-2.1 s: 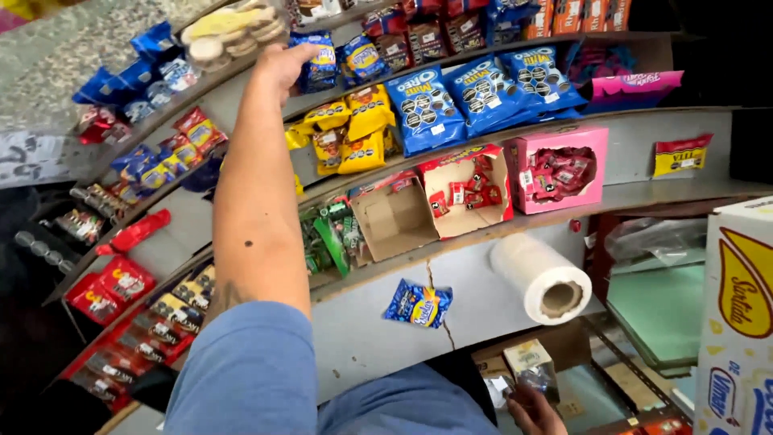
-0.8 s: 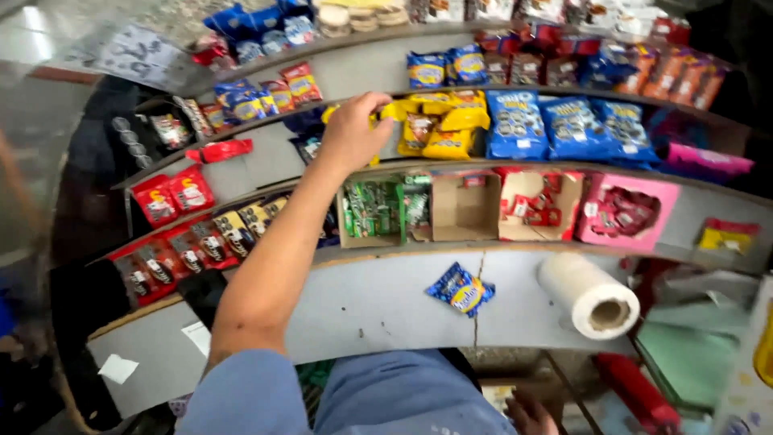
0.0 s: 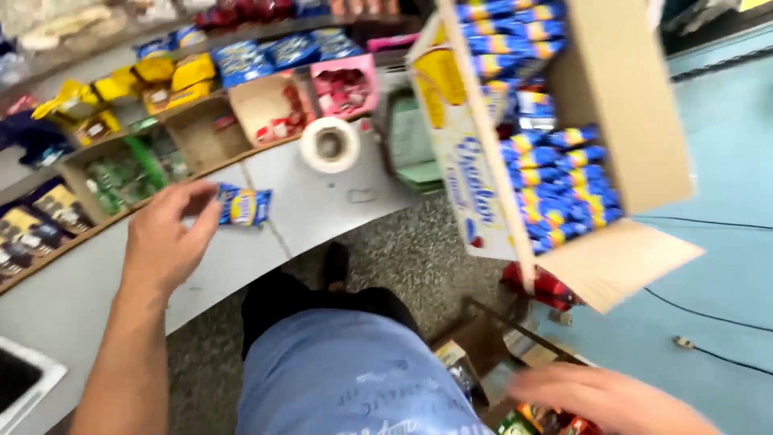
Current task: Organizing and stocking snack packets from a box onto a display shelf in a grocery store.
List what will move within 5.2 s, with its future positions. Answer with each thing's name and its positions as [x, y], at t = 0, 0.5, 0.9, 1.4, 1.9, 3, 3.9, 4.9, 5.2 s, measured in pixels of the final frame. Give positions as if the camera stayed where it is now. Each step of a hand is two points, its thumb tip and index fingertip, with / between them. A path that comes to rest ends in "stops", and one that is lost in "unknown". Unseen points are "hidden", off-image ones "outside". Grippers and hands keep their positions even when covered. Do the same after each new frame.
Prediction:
stack of blue Escolar snack packets: hidden [512, 109] [484, 92] [483, 84] [481, 87] [212, 391] outside outside [151, 398]
left hand: [215, 207]/[215, 188] [285, 318]/[282, 297] [334, 339]/[316, 305] [511, 266]/[510, 252] [506, 255]/[494, 260] [229, 428]/[186, 388] outside outside [154, 428]/[100, 365]
right hand: [550, 432]/[509, 393] [544, 120]/[529, 74] [487, 116]/[472, 20] [484, 115]/[479, 46] [483, 124]/[448, 49] [237, 392]/[219, 382] outside outside/[79, 397] [171, 414]/[100, 336]

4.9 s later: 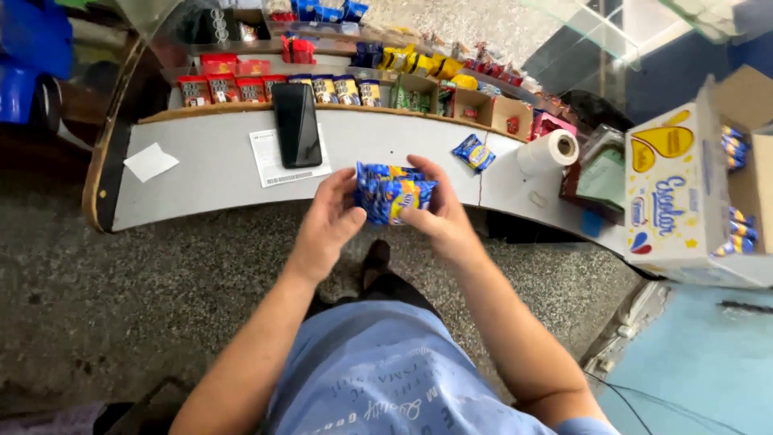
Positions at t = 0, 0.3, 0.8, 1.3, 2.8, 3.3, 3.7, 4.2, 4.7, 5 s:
stack of blue Escolar snack packets: [393, 195] [424, 192] [490, 133] outside [411, 68] [429, 49] [429, 49] [429, 49] hidden hidden
stack of blue Escolar snack packets: hidden hidden hidden hidden hidden hidden [728, 166] [708, 197] [708, 195] outside
left hand: [368, 211]/[352, 168] [422, 207]/[406, 158] [494, 133]/[478, 99] [427, 2]/[422, 4] [400, 68]/[393, 57] [395, 36]/[386, 31] unknown
right hand: [398, 213]/[413, 157] [430, 209]/[429, 140] [499, 129]/[501, 106] [498, 192]/[494, 189] [478, 274]/[483, 276] [593, 371]/[564, 363] outside [707, 224]/[685, 177] [699, 218]/[680, 174] outside

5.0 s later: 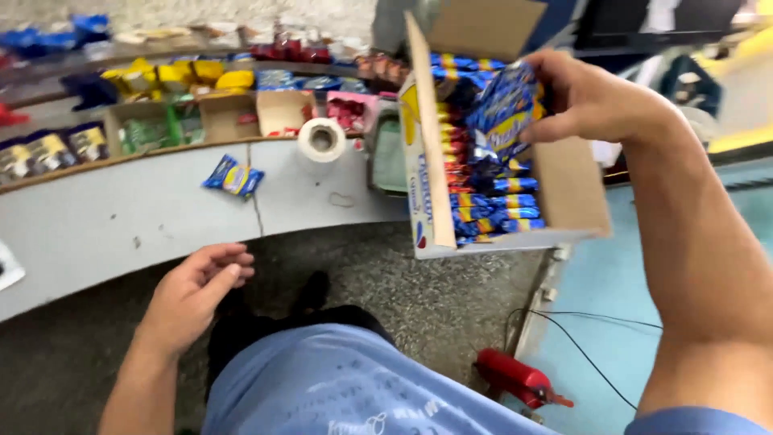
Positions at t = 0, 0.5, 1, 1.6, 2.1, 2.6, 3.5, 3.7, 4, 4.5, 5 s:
stack of blue Escolar snack packets: [504, 111] [252, 259] [143, 302] [116, 315] [107, 320] [99, 306] [63, 306] [69, 297] [81, 290] [109, 234] [200, 226]
left hand: [234, 270]/[245, 252] [219, 280]/[232, 221] [102, 301]/[125, 277] [107, 337]/[84, 277] [33, 317]/[67, 287] [80, 318]/[77, 280] outside/[43, 279] outside/[39, 292] [23, 341]/[54, 286] outside/[36, 245] [80, 300]/[128, 233]
right hand: [525, 141]/[511, 83] [265, 292]/[265, 205] [166, 291]/[166, 289] [115, 345]/[132, 318] [124, 347]/[144, 316] [95, 317]/[111, 306] [113, 335]/[39, 268] [139, 314]/[40, 256] [141, 301]/[50, 250] [169, 244]/[157, 231] [234, 222]/[224, 174]

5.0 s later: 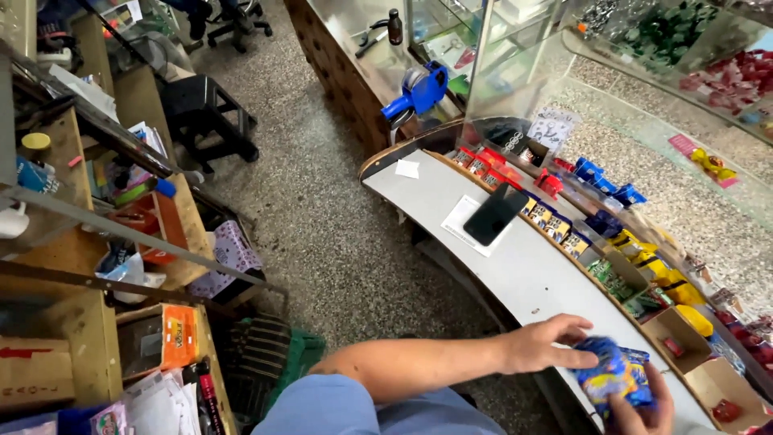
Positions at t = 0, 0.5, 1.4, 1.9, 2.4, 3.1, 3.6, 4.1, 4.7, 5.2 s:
stack of blue Escolar snack packets: [608, 372] outside [667, 204] [637, 236] [633, 239] [641, 245] stops
left hand: [589, 354]/[591, 331] outside/[611, 411] [656, 209]/[658, 200] [630, 240]/[623, 231] [627, 241]/[628, 235] [620, 204]/[621, 205] [598, 214]/[611, 217] unknown
right hand: [612, 393]/[648, 366] outside/[611, 410] outside outside outside outside outside outside outside outside

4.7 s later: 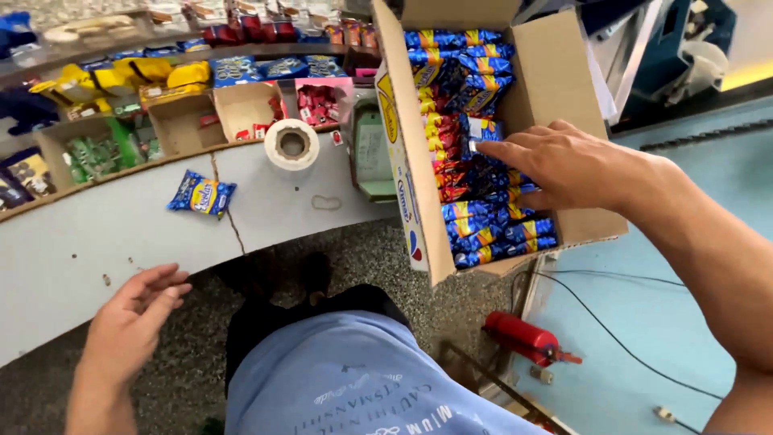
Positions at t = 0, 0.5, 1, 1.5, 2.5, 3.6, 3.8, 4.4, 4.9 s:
stack of blue Escolar snack packets: [507, 184] [521, 169] [504, 150] [590, 103] [105, 375] [51, 354] [50, 323] [140, 253] [76, 164]
left hand: [172, 292]/[177, 269] [233, 297]/[239, 272] [259, 293]/[266, 270] [259, 296]/[267, 270] [111, 389]/[94, 335] [60, 357]/[32, 308] [63, 319]/[30, 276] [140, 269]/[123, 180] [79, 194]/[111, 122]
right hand: [523, 208]/[481, 145] [530, 204]/[491, 129] [519, 180]/[479, 116] [596, 158]/[608, 32] [134, 366]/[137, 346] [95, 347]/[102, 295] [91, 332]/[111, 266] [191, 282]/[165, 184] [101, 167]/[127, 122]

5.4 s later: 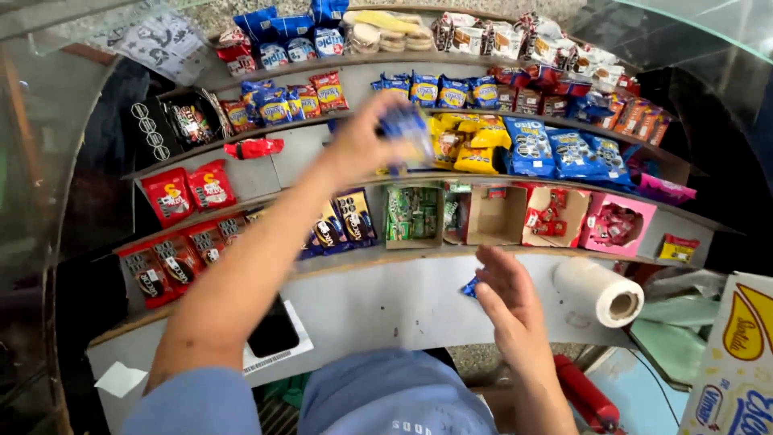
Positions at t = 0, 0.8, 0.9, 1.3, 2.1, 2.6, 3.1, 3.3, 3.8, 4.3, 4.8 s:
stack of blue Escolar snack packets: [407, 133] [368, 94] stops
red snack packet: [255, 147] [255, 147] [255, 147] [255, 147] [255, 147] [255, 147] [255, 147] [255, 147] [255, 147] [260, 151] [275, 153]
left hand: [416, 156]/[414, 113] [364, 102]/[366, 81] [362, 97]/[362, 78] [362, 96]/[356, 100] [236, 78]/[239, 56] [148, 98]/[154, 84] [166, 104]/[166, 95] [196, 120]/[192, 105] [243, 166]/[237, 151] [238, 154]/[238, 157] [254, 162]/[251, 166]
right hand: [482, 287]/[489, 250] [512, 338]/[518, 313] [515, 341]/[521, 315] [522, 347]/[528, 325] [519, 344]/[524, 320] [506, 346]/[510, 322] [503, 353]/[505, 331] [500, 357]/[504, 335] [499, 356]/[504, 334] [503, 356]/[508, 332] [506, 351]/[509, 329]

